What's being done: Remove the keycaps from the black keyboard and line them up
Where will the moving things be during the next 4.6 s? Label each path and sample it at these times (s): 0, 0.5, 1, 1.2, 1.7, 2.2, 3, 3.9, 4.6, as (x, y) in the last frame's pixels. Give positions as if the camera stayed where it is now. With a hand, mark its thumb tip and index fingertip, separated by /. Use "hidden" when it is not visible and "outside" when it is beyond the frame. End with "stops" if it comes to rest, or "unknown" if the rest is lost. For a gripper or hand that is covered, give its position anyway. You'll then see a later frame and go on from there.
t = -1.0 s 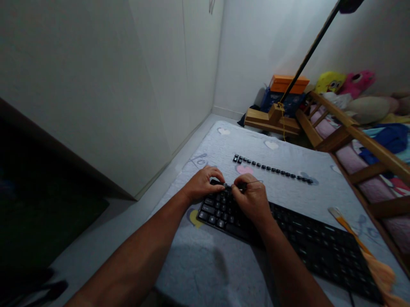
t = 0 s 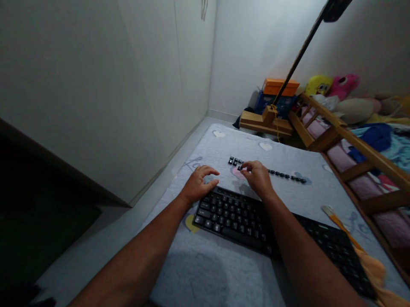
wire keycap puller: (250, 168) (245, 163) (246, 164) (247, 164) (263, 161) (250, 204) (243, 212) (239, 207) (238, 205)
left hand: (218, 182)/(220, 177) (217, 183)/(219, 179) (217, 183)/(220, 180) (217, 183)/(220, 181) (217, 183)/(220, 181) (219, 187)/(224, 188) stops
right hand: (242, 171)/(241, 168) (242, 167)/(240, 164) (242, 167)/(240, 164) (242, 167)/(240, 165) (257, 161)/(248, 163) (236, 200)/(235, 200) (232, 207)/(229, 208) (228, 204)/(229, 202) (228, 202)/(228, 203)

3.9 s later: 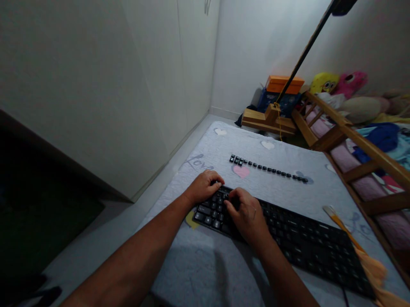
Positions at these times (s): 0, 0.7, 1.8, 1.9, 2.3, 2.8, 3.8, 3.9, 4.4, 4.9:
wire keycap puller: (239, 205) (238, 202) (242, 187) (242, 186) (245, 184) (248, 186) (239, 190) (240, 189) (254, 164) (252, 164)
black keycap: (225, 195) (225, 195) (225, 195) (225, 195) (226, 193) (227, 190) (227, 188) (228, 188) (248, 164) (245, 165)
left hand: (219, 185)/(224, 186) (219, 185)/(224, 186) (221, 186)/(225, 187) (221, 186)/(225, 187) (224, 189)/(226, 188) (225, 196)/(225, 191) (226, 192)/(227, 188) (227, 191)/(228, 186) (221, 180)/(224, 176) (220, 180)/(223, 177)
right hand: (229, 201)/(229, 200) (229, 200)/(228, 200) (230, 195)/(230, 194) (230, 194)/(231, 193) (231, 193)/(232, 192) (231, 191)/(232, 192) (230, 191)/(227, 187) (231, 190)/(229, 186) (250, 167)/(248, 165) (248, 167)/(246, 165)

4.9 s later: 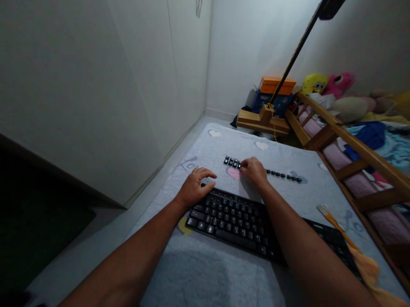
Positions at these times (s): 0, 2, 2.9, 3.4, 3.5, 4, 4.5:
wire keycap puller: (247, 165) hidden (244, 215) (242, 217) (243, 216) (241, 213) (241, 209)
left hand: (214, 183)/(217, 180) (214, 185)/(217, 182) (215, 189)/(219, 188) (215, 189)/(219, 188) unknown

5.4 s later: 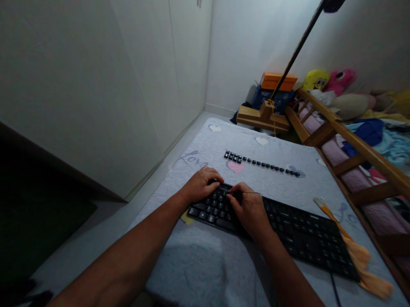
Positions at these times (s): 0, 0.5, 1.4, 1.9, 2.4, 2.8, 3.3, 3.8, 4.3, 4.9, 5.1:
wire keycap puller: (243, 194) (245, 188) (243, 185) (243, 185) (242, 180) (241, 181) (245, 189) (246, 191) (243, 184) (252, 161) (251, 161)
black keycap: (226, 193) (226, 193) (226, 193) (226, 193) (224, 189) (225, 189) (225, 191) (227, 188) (231, 182) (244, 162) (244, 162)
left hand: (219, 184)/(224, 185) (219, 185)/(224, 186) (220, 186)/(224, 186) (220, 186)/(224, 186) (221, 188)/(226, 186) (222, 196)/(229, 190) (222, 195)/(225, 189) (222, 192)/(224, 187) (224, 187)/(226, 180) (217, 179)/(219, 176) (217, 179)/(219, 176)
right hand: (230, 195)/(231, 195) (230, 192)/(231, 191) (229, 192)/(231, 190) (230, 191)/(232, 190) (229, 189)/(232, 191) (229, 189)/(230, 192) (231, 193)/(230, 194) (242, 193)/(236, 196) (236, 185)/(232, 181) (246, 165)/(245, 162) (246, 165)/(245, 161)

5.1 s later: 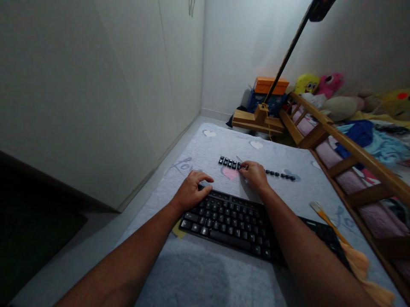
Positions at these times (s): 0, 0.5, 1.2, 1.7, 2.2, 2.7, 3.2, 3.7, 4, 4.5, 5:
wire keycap puller: (246, 165) (245, 166) (245, 167) (245, 167) (251, 165) (273, 201) (245, 215) stops
left hand: (211, 187)/(213, 184) (211, 188)/(213, 185) (211, 187)/(213, 185) (211, 188)/(213, 185) (211, 188)/(213, 185) (212, 185)/(214, 185) (209, 178)/(214, 182) (211, 179)/(215, 185) (211, 180)/(215, 185) stops
right hand: (241, 170)/(240, 167) (241, 170)/(240, 166) (241, 171)/(240, 168) (241, 171)/(240, 168) (246, 166)/(244, 167) (256, 193)/(249, 199) (231, 210)/(230, 208) stops

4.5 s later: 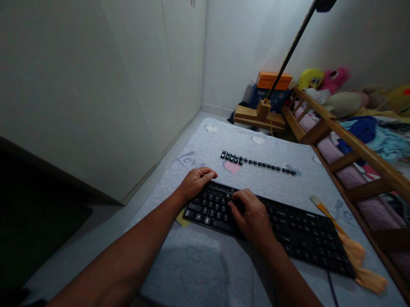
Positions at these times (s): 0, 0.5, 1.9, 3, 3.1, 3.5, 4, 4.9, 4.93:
wire keycap puller: (244, 206) (244, 207) (246, 203) (242, 204) (242, 204) (243, 204) (243, 205) (246, 188) (245, 187)
right hand: (233, 203)/(232, 203) (233, 202)/(232, 202) (234, 199)/(233, 200) (232, 200)/(230, 201) (231, 201)/(230, 201) (232, 201)/(231, 201) (231, 201)/(229, 200) (232, 194)/(231, 194) (232, 193)/(231, 193)

